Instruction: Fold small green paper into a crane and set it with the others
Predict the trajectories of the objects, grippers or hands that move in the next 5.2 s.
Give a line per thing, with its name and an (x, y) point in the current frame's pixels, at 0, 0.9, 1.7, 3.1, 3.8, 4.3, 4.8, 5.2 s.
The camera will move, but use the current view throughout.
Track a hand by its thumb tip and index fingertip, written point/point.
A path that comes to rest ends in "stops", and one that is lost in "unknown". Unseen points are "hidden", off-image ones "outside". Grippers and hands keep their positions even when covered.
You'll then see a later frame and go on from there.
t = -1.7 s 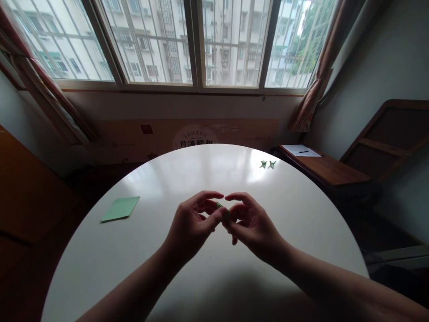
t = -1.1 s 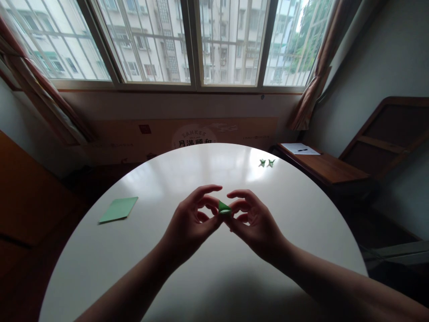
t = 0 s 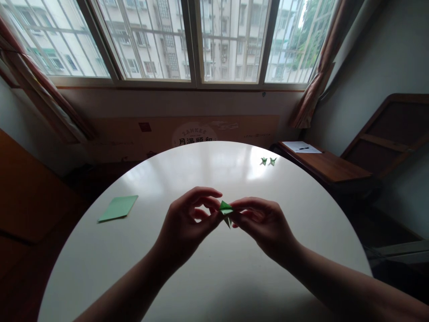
left hand: (226, 212)/(222, 199) (227, 215)/(224, 210) (227, 215)/(224, 213) (230, 211)/(230, 208) (230, 217)/(230, 216) (223, 213)/(224, 218) (227, 212)/(222, 205) (227, 212)/(223, 209)
right hand: (228, 224)/(226, 210) (234, 220)/(228, 218) (232, 221)/(233, 210) (221, 221)/(225, 194) (223, 224)/(231, 217) (231, 219)/(228, 210) (229, 218)/(224, 211) (229, 219)/(223, 211)

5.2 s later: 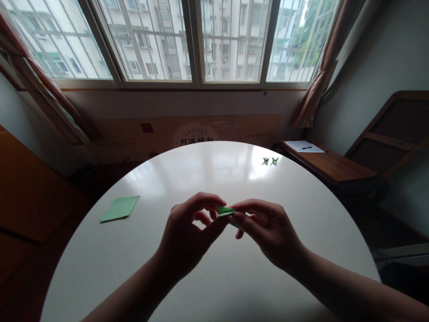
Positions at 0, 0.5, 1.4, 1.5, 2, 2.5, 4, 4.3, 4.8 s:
folded green origami paper: (226, 212) (229, 218) (228, 210) (229, 211) (226, 213) (230, 216) (234, 227) (233, 228) (231, 212)
left hand: (229, 213)/(225, 210) (230, 216)/(228, 208) (229, 213)/(219, 209) (229, 213)/(222, 212) (227, 203)/(229, 207) (233, 215)/(228, 212) (232, 215)/(232, 215) (228, 215)/(228, 216) (227, 212)/(226, 211)
right hand: (231, 220)/(225, 212) (234, 222)/(230, 220) (230, 219)/(234, 205) (229, 220)/(234, 208) (229, 216)/(228, 212) (232, 210)/(230, 211) (229, 221)/(232, 216) (231, 219)/(233, 212) (228, 219)/(234, 212)

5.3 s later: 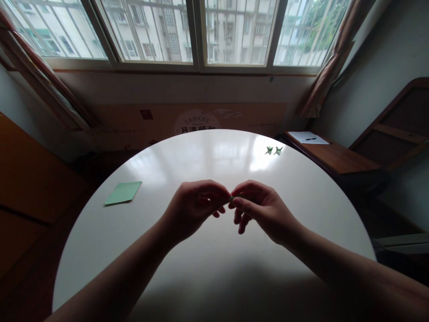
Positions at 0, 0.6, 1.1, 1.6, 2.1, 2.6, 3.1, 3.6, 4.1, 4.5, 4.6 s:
left hand: (230, 201)/(230, 201) (225, 189)/(227, 201) (226, 201)/(223, 220) (231, 204)/(235, 195) (229, 203)/(233, 208) (231, 201)/(233, 199) (231, 203)/(233, 203) (232, 201)/(235, 205) (220, 191)/(223, 202) (232, 200)/(233, 204) (230, 197)/(231, 201)
right hand: (233, 204)/(233, 199) (236, 204)/(237, 199) (233, 209)/(233, 203) (239, 203)/(240, 197) (236, 206)/(238, 202) (238, 205)/(241, 200) (237, 206)/(239, 201) (238, 207)/(239, 201) (236, 203)/(238, 198) (234, 202)/(236, 194) (233, 200)/(233, 190)

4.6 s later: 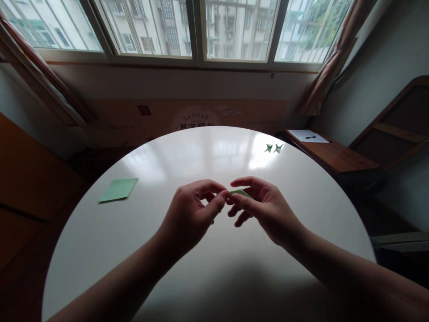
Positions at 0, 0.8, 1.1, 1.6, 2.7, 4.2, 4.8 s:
folded green origami paper: (239, 193) (230, 188) (231, 190) (226, 198) (230, 198) (232, 195) (229, 199)
right hand: (231, 197)/(231, 187) (233, 192)/(230, 195) (231, 196)/(229, 196) (228, 201)/(229, 202) (231, 196)/(230, 200) (234, 192)/(231, 195) (229, 197)/(228, 199)

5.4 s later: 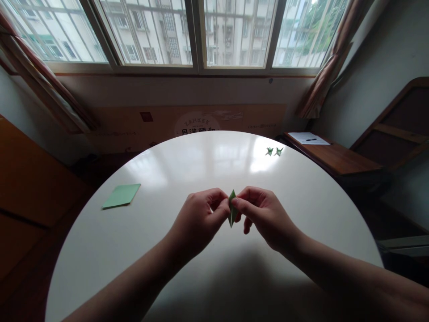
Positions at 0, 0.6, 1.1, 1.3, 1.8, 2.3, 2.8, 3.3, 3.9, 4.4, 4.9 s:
folded green origami paper: (232, 207) (228, 212) (230, 217) (231, 215) (225, 207) (227, 209) (227, 205) (232, 204) (233, 202) (222, 191) (229, 197)
left hand: (229, 203)/(230, 216) (232, 198)/(231, 207) (230, 198)/(230, 210) (224, 190)/(225, 204) (225, 192)/(220, 211) (234, 200)/(227, 220) (230, 194)/(227, 217) (232, 197)/(231, 223) (230, 207)/(232, 219) (219, 192)/(220, 206) (229, 201)/(228, 211)
right hand: (230, 201)/(234, 210) (227, 203)/(233, 212) (225, 212)/(232, 217) (227, 211)/(233, 215) (224, 210)/(226, 216) (228, 211)/(232, 220) (226, 214)/(229, 224) (227, 215)/(232, 219) (234, 220)/(231, 221) (235, 220)/(237, 219) (234, 197)/(234, 202)

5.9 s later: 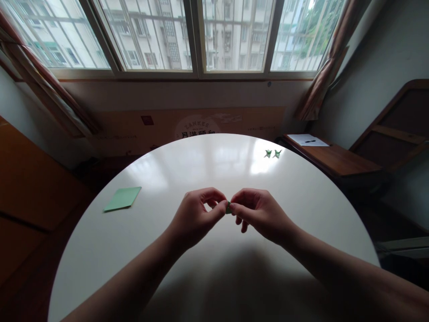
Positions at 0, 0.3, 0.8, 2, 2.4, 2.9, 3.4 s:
folded green origami paper: (228, 207) (227, 206) (229, 209) (228, 205) (231, 197) (228, 196) (233, 199)
left hand: (226, 204)/(227, 208) (222, 205)/(226, 211) (229, 202)/(230, 207) (225, 200)/(220, 216) (214, 185)/(207, 202) (231, 205)/(229, 210) (215, 190)/(215, 196)
right hand: (227, 208)/(230, 210) (226, 209)/(228, 212) (226, 209)/(230, 209) (227, 204)/(228, 215) (233, 194)/(235, 209) (228, 205)/(228, 208) (230, 204)/(232, 210)

